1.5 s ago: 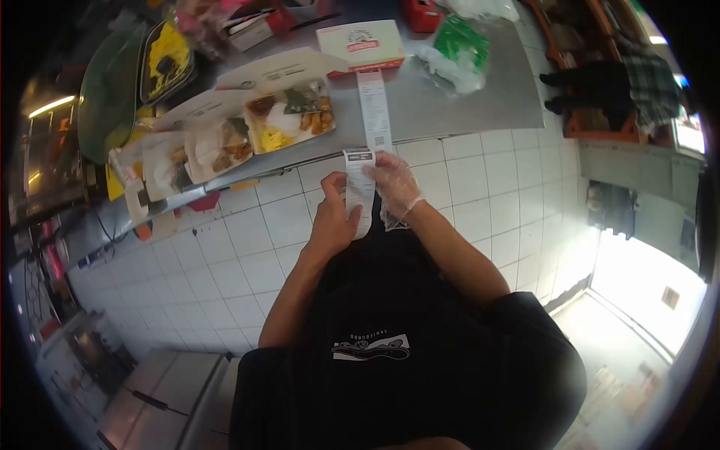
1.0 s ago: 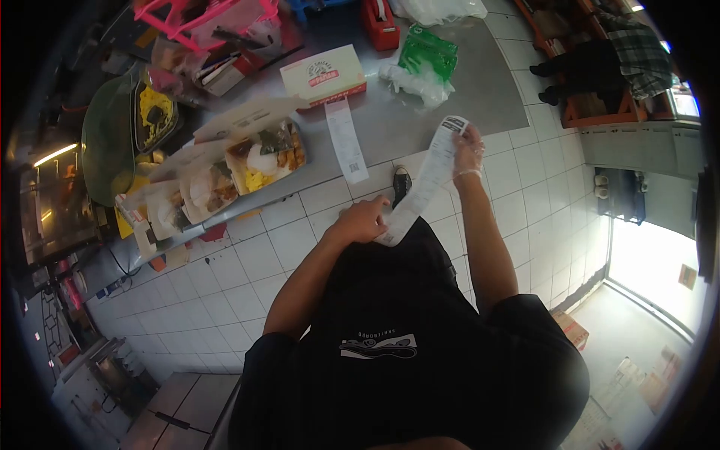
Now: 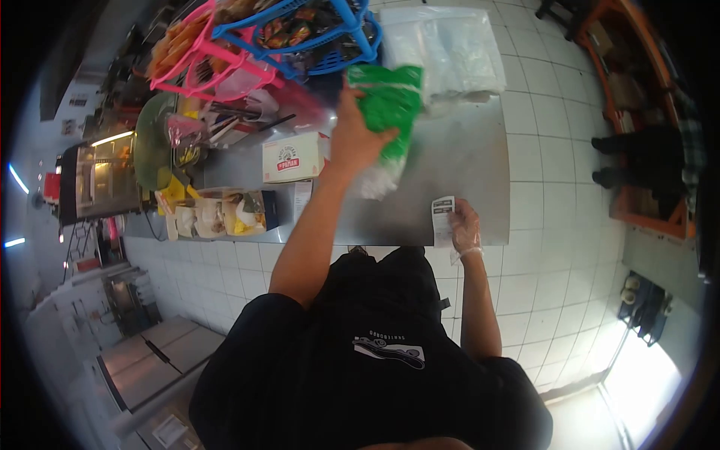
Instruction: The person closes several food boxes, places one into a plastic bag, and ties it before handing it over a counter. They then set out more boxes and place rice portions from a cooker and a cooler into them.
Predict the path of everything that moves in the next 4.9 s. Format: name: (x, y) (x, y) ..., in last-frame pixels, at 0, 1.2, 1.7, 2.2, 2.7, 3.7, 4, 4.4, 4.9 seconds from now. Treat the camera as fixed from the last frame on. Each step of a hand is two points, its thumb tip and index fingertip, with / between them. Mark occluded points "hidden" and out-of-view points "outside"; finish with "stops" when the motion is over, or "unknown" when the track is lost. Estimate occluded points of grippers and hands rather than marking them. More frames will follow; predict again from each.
long paper receipt: (443, 223) (400, 199) (397, 194) (395, 187) stops
green and clear plastic packet: (386, 107) (292, 108) stops
left hand: (391, 128)/(359, 90) (370, 118)/(337, 116) (372, 118)/(345, 118) (388, 158)/(382, 152) (172, 275)/(173, 277) (131, 235)/(131, 230) (163, 215)/(162, 210) (158, 205)/(158, 199) (174, 214)/(162, 202)
right hand: (451, 213)/(448, 200) (386, 142)/(383, 131) (388, 138)/(387, 122) (396, 142)/(393, 126) (209, 276)/(199, 264) (169, 266)/(171, 262) (183, 253)/(184, 245) (224, 255)/(228, 249) (281, 215)/(287, 209)

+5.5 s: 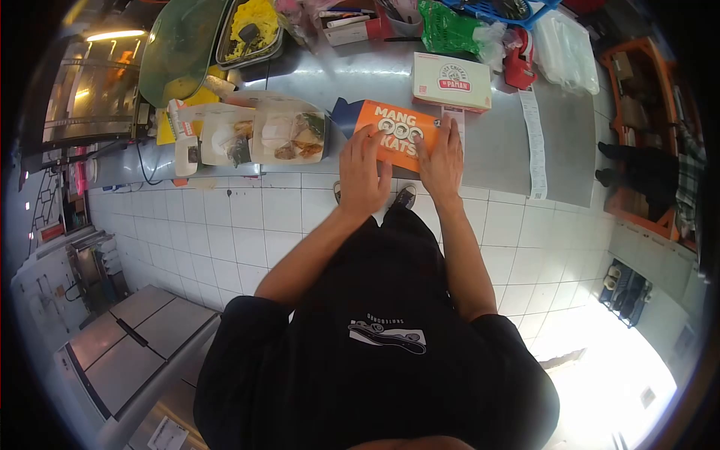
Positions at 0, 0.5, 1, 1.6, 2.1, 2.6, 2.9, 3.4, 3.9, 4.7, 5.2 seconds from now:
orange Mang Katsu box: (291, 134) (291, 134) (291, 134) (291, 134) (291, 134) (291, 134) (292, 131) (319, 92) (304, 92) (302, 96) (312, 101)
left hand: (394, 160)/(388, 134) (374, 119)/(355, 104) (354, 124)/(360, 129) (387, 163)/(391, 127) (362, 149)/(385, 128) (292, 96)/(277, 63) (259, 100)/(263, 89) (303, 111)/(300, 93) (292, 95)/(272, 101) (274, 99)/(272, 99) (278, 113)/(284, 116)
right hand: (416, 136)/(444, 117) (420, 125)/(442, 110) (426, 119)/(431, 122) (409, 139)/(408, 111) (412, 153)/(395, 129) (389, 155)/(383, 123) (309, 101)/(303, 88) (347, 70)/(342, 63) (327, 73)/(352, 48) (322, 67)/(342, 60) (338, 73)/(340, 65)

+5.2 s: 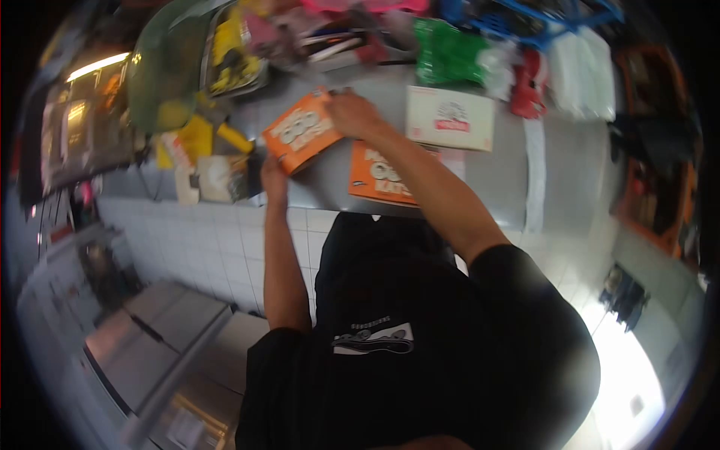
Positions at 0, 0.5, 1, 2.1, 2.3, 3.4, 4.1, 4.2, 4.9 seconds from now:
orange Mang Katsu box: (304, 132) (299, 132) (292, 133) (303, 127) (302, 122) (304, 113) stops
orange Mang Katsu box: (224, 177) (224, 177) (224, 177) (224, 177) (224, 177) (226, 177) (256, 170) (261, 173) (282, 176)
left hand: (269, 150)/(277, 148) (294, 178)/(280, 163) (282, 173)/(253, 154) (291, 157)/(281, 132) (289, 157)/(282, 131) (176, 171)/(176, 157) (229, 174)/(228, 161) (234, 179)/(233, 167) (247, 180)/(259, 178)
right hand: (326, 110)/(330, 98) (302, 129)/(299, 98) (307, 138)/(290, 106) (317, 148)/(289, 129) (319, 135)/(292, 125) (219, 165)/(215, 154) (254, 193)/(281, 170) (262, 193)/(289, 172) (306, 193)/(326, 180)

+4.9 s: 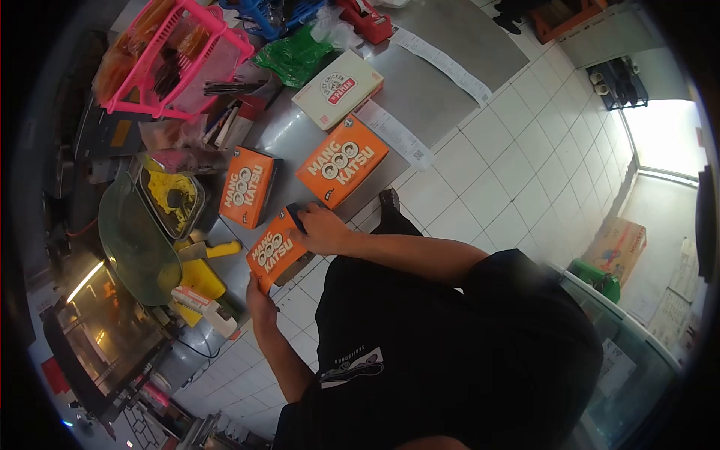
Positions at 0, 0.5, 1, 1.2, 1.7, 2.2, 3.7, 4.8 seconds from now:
orange Mang Katsu box: (343, 161) (343, 161) (343, 161) (343, 161) (343, 161) (343, 161) (305, 180) (283, 169)
orange Mang Katsu box: (248, 187) (248, 187) (248, 187) (248, 187) (248, 187) (248, 187) (288, 183) (272, 172)
orange Mang Katsu box: (278, 249) (281, 243) (282, 244) (282, 245) (279, 246) (282, 242) (264, 192) (244, 191)
left hand: (249, 269)/(260, 262) (307, 251)/(275, 232) (298, 262)/(271, 241) (295, 265)/(269, 244) (286, 269)/(264, 249) (300, 255)/(262, 221) (275, 221)/(228, 174) (431, 170)/(429, 154)
right hand: (293, 236)/(304, 217) (300, 247)/(284, 221) (303, 258)/(277, 239) (308, 258)/(281, 247) (305, 251)/(281, 244) (297, 242)/(289, 206) (310, 152)/(301, 156) (479, 98)/(475, 95)

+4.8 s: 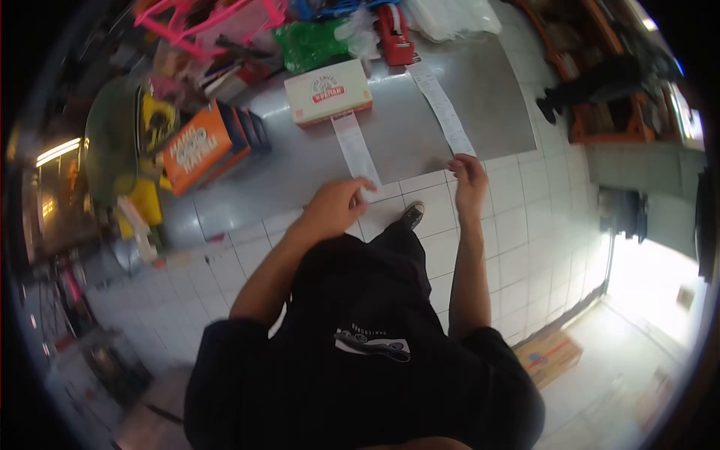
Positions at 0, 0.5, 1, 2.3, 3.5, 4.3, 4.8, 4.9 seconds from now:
clear plastic bag: hidden hidden hidden (564, 85) (606, 227) (586, 212) (607, 177) (608, 164)
left hand: (365, 205)/(372, 189) (380, 144)/(372, 124) (434, 105)/(430, 91) (537, 62)/(548, 32) (572, 193)/(571, 197) (580, 184)/(578, 176) (570, 136)/(576, 126) (563, 131)/(574, 114)
right hand: (456, 160)/(456, 155) (488, 113)/(485, 109) (464, 16)/(460, 6) (601, 72)/(600, 70) (629, 244)/(632, 238) (613, 219)/(614, 217) (630, 201)/(633, 203) (634, 188)/(638, 189)

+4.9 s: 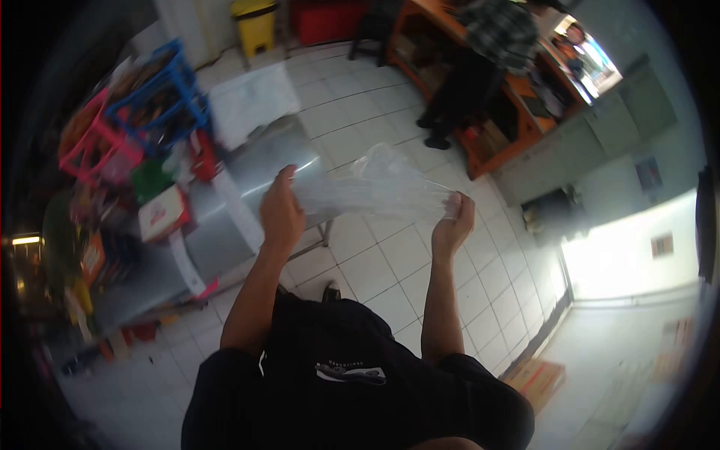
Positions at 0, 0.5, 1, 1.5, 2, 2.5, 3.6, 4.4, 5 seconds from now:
white Paman chicken box: (164, 214) (164, 214) (164, 214) (164, 214) (159, 220) (177, 214) (187, 254) (191, 260) (191, 260)
clear plastic bag: (377, 189) (229, 260) (204, 258) (221, 255) (205, 248) (195, 261) (193, 250) stops
left hand: (300, 186)/(295, 164) (165, 269)/(151, 260) (148, 287)/(143, 282) (176, 266)/(167, 238) (165, 264)/(160, 246) (139, 281)/(133, 276) (132, 255)/(134, 255) (184, 153)/(184, 143) (127, 204)/(121, 193)
right hand: (452, 193)/(459, 190) (214, 237)/(208, 242) (196, 272)/(180, 245) (202, 248)/(192, 245) (150, 225)/(142, 203) (163, 229)/(153, 206) (162, 251)/(149, 238) (184, 139)/(185, 140) (147, 246)/(145, 240)

